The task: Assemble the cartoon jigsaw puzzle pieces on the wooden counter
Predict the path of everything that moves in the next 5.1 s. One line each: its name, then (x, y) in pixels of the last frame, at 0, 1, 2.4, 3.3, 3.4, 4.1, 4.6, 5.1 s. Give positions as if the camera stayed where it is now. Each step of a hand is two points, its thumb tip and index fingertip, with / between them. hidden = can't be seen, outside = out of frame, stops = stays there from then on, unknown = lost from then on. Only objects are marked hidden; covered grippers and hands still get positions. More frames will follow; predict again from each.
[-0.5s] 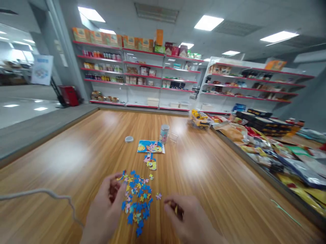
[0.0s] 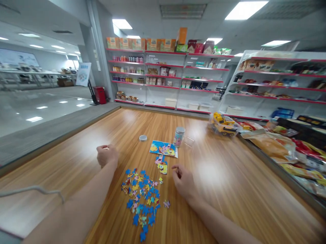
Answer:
pile of loose jigsaw pieces: (142, 198) (142, 198) (142, 198) (142, 198) (142, 198) (142, 198) (150, 202) (145, 203)
left hand: (108, 147)/(106, 148) (150, 151)/(153, 149) (151, 162)/(140, 165) (152, 149)/(143, 156) (151, 145)/(146, 154) (148, 180)/(148, 184) (148, 211)/(151, 186) (141, 187)/(137, 174)
right hand: (174, 171)/(171, 170) (176, 164)/(172, 158) (168, 174)/(162, 174) (170, 179)/(164, 182) (170, 178)/(164, 180) (173, 203)/(168, 200) (167, 199)/(162, 191) (165, 198)/(160, 188)

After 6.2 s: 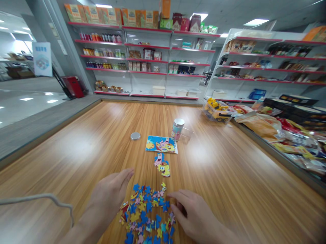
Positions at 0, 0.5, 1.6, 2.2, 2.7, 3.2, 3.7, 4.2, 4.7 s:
yellow jigsaw piece: (164, 186) (164, 186) (159, 187) (159, 181) (154, 177) (155, 180) (155, 181) stops
pile of loose jigsaw pieces: (148, 213) (154, 216) (160, 222) stops
left hand: (129, 175)/(132, 174) (145, 206)/(153, 193) (163, 226)/(164, 193) (161, 215)/(162, 189) (154, 200)/(157, 184) (153, 201)/(157, 193) (151, 200)/(158, 193) (155, 205)/(159, 196) (154, 187)/(158, 183)
right hand: (175, 205)/(168, 202) (172, 208)/(163, 194) (166, 204)/(164, 180) (168, 201)/(163, 184) (168, 203)/(163, 185) (168, 204)/(163, 184) (168, 204)/(162, 185) (168, 204)/(162, 185) (168, 205)/(161, 188)

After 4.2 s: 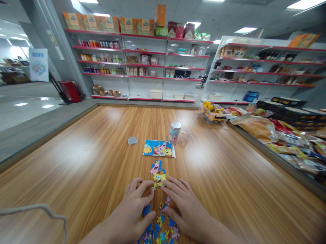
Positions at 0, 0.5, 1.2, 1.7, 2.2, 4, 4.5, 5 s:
left hand: (153, 211)/(157, 201) (152, 192)/(156, 188) (151, 186)/(155, 181) (152, 195)/(159, 194) (152, 195)/(160, 191) unknown
right hand: (166, 210)/(160, 190) (165, 211)/(159, 193) (166, 212)/(158, 193) (167, 212)/(158, 194) (166, 211)/(158, 193) (165, 168)/(158, 166) stops

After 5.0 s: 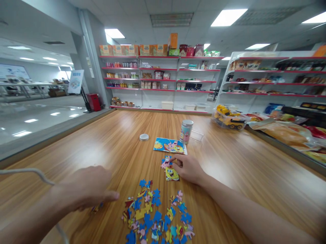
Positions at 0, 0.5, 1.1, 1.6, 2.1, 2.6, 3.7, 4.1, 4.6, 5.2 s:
pile of loose jigsaw pieces: (155, 217) (158, 212) (160, 210) (159, 213) (159, 213) (163, 214) (162, 214) (164, 216) (168, 217) (169, 218)

